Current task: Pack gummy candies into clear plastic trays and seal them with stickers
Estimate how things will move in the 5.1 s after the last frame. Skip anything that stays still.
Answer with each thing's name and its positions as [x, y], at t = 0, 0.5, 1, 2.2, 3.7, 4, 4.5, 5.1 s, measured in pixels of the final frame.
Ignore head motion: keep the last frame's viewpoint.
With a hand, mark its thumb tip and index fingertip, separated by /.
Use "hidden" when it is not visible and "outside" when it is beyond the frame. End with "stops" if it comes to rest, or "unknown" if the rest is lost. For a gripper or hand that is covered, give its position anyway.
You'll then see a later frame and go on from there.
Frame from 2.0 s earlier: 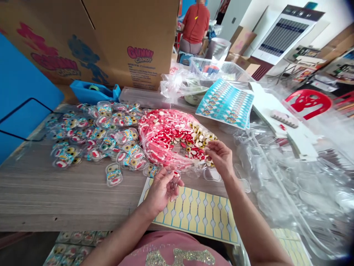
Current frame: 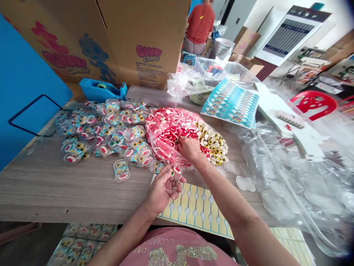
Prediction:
clear plastic candy tray: [175, 179] [172, 184] [174, 189] [173, 189] [173, 189] [177, 196] [179, 193] [182, 193]
eyeball gummy candy: hidden [177, 175] [177, 181] [175, 194] hidden [177, 201] [178, 201] [182, 201]
left hand: [173, 170]/[176, 166] [173, 171]/[173, 164] [175, 176]/[175, 169] [168, 170]/[175, 173] [170, 172]/[178, 176] [176, 180]/[181, 181] [186, 185]/[184, 180] [189, 186]/[186, 181]
right hand: [181, 143]/[181, 145] [184, 175]/[183, 179] [183, 180]/[181, 185] [178, 193]/[175, 193] [174, 193]/[168, 196] [179, 184]/[174, 185] [222, 182]/[215, 181] [219, 180]/[219, 183]

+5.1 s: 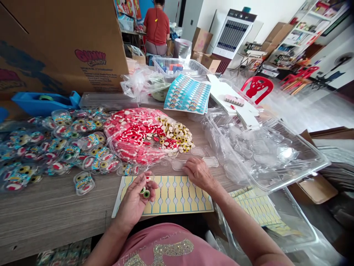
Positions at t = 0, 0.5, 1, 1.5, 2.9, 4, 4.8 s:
clear plastic candy tray: [146, 187] [148, 187] [143, 182] [144, 182] [102, 188] [104, 206] [120, 195]
clear plastic tray lid: [197, 151] [193, 155] [144, 171] [143, 179] [101, 187] [102, 208] [119, 194]
blue sticker sheet with yellow backing: [166, 195] [166, 195] [166, 195] [166, 195] [169, 202] [179, 235] [181, 197]
eyeball gummy candy: [147, 194] [148, 193] [144, 186] hidden [102, 198] hidden hidden
eyeball gummy candy: [143, 191] [143, 190] [137, 185] hidden hidden hidden hidden
left hand: [150, 178]/[151, 174] [149, 177]/[151, 174] [131, 169]/[144, 164] [147, 183]/[143, 163] [103, 192]/[102, 188] [102, 215]/[107, 206] [117, 202]/[120, 197]
right hand: [185, 166]/[186, 169] [194, 154]/[194, 158] [148, 175]/[150, 181] [144, 177]/[141, 170] [186, 194]/[185, 204] [154, 231]/[146, 232] [136, 190]/[131, 196]

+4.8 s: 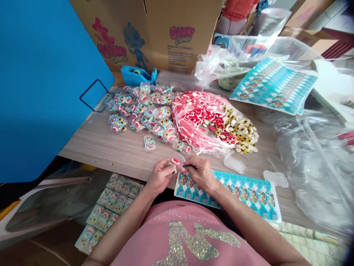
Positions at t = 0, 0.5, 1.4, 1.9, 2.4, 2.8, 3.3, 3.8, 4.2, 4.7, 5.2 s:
clear plastic candy tray: [175, 163] [171, 159] [165, 158] stops
clear plastic tray lid: [176, 161] [171, 158] [164, 157] stops
blue sticker sheet with yellow backing: [227, 192] [227, 192] [227, 192] [227, 192] [227, 192] [218, 188] [223, 188] [215, 184] [214, 187] [204, 187] [204, 191]
left hand: [176, 166]/[177, 164] [174, 160]/[173, 158] [168, 159]/[166, 158] [166, 160]/[165, 153] [166, 164]/[167, 156] [190, 173]/[186, 162] [195, 174]/[197, 166] [238, 204]/[235, 180] [239, 207]/[236, 172] [235, 184]/[238, 169] [244, 182]/[242, 176]
right hand: [187, 164]/[182, 167] [187, 166]/[184, 170] [182, 168]/[181, 172] [182, 168]/[181, 166] [203, 168]/[197, 166] [268, 187]/[271, 182] [274, 193]/[272, 186] [266, 195]/[266, 187] [282, 193]/[274, 187] [267, 187]/[261, 183] [261, 189]/[265, 182]

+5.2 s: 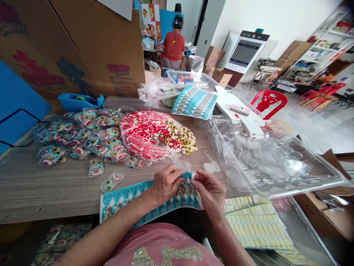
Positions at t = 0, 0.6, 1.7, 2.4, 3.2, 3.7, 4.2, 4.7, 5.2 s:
blue sticker sheet with yellow backing: [153, 199] [155, 200] [169, 198] [164, 199] [168, 196] [161, 199] [161, 199] [167, 208] [160, 205]
left hand: [184, 179]/[185, 174] [186, 180]/[186, 178] [181, 182]/[177, 176] [177, 183]/[175, 188] [131, 191]/[127, 193] [133, 185]/[129, 196] [127, 185]/[126, 195] [137, 189]/[135, 201] [128, 191]/[129, 193]
right hand: [195, 180]/[196, 173] [192, 182]/[191, 178] [208, 176]/[208, 183] [205, 177]/[203, 178] [187, 186]/[193, 192] [185, 189]/[191, 196] [185, 191]/[185, 192] [143, 197]/[140, 183] [137, 191]/[146, 198]

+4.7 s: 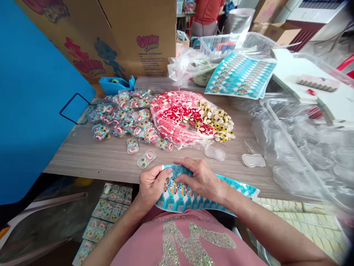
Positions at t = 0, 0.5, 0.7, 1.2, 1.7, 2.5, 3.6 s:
blue sticker sheet with yellow backing: [199, 194] [193, 189] stops
left hand: [170, 170]/[167, 181] [161, 171]/[162, 173] [160, 171]/[159, 172] [162, 166]/[153, 155] [166, 174]/[165, 176] [160, 173]/[158, 182] [169, 176]/[166, 180]
right hand: [175, 178]/[171, 165] [170, 172]/[178, 180] [169, 173]/[179, 181] [170, 173]/[179, 182] [166, 172]/[170, 179] [174, 173]/[180, 176] [173, 178]/[174, 173]

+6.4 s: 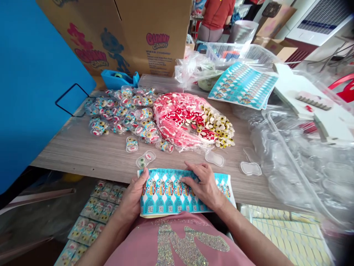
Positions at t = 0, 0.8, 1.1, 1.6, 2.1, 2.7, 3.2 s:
left hand: [151, 168]/[155, 176] [158, 177]/[157, 180] [156, 176]/[154, 178] stops
right hand: [184, 176]/[182, 167] [186, 177]/[176, 172] [185, 176]/[181, 171] [187, 177]/[179, 175] [184, 175]/[178, 169] [191, 176]/[189, 171] [193, 176]/[192, 176]

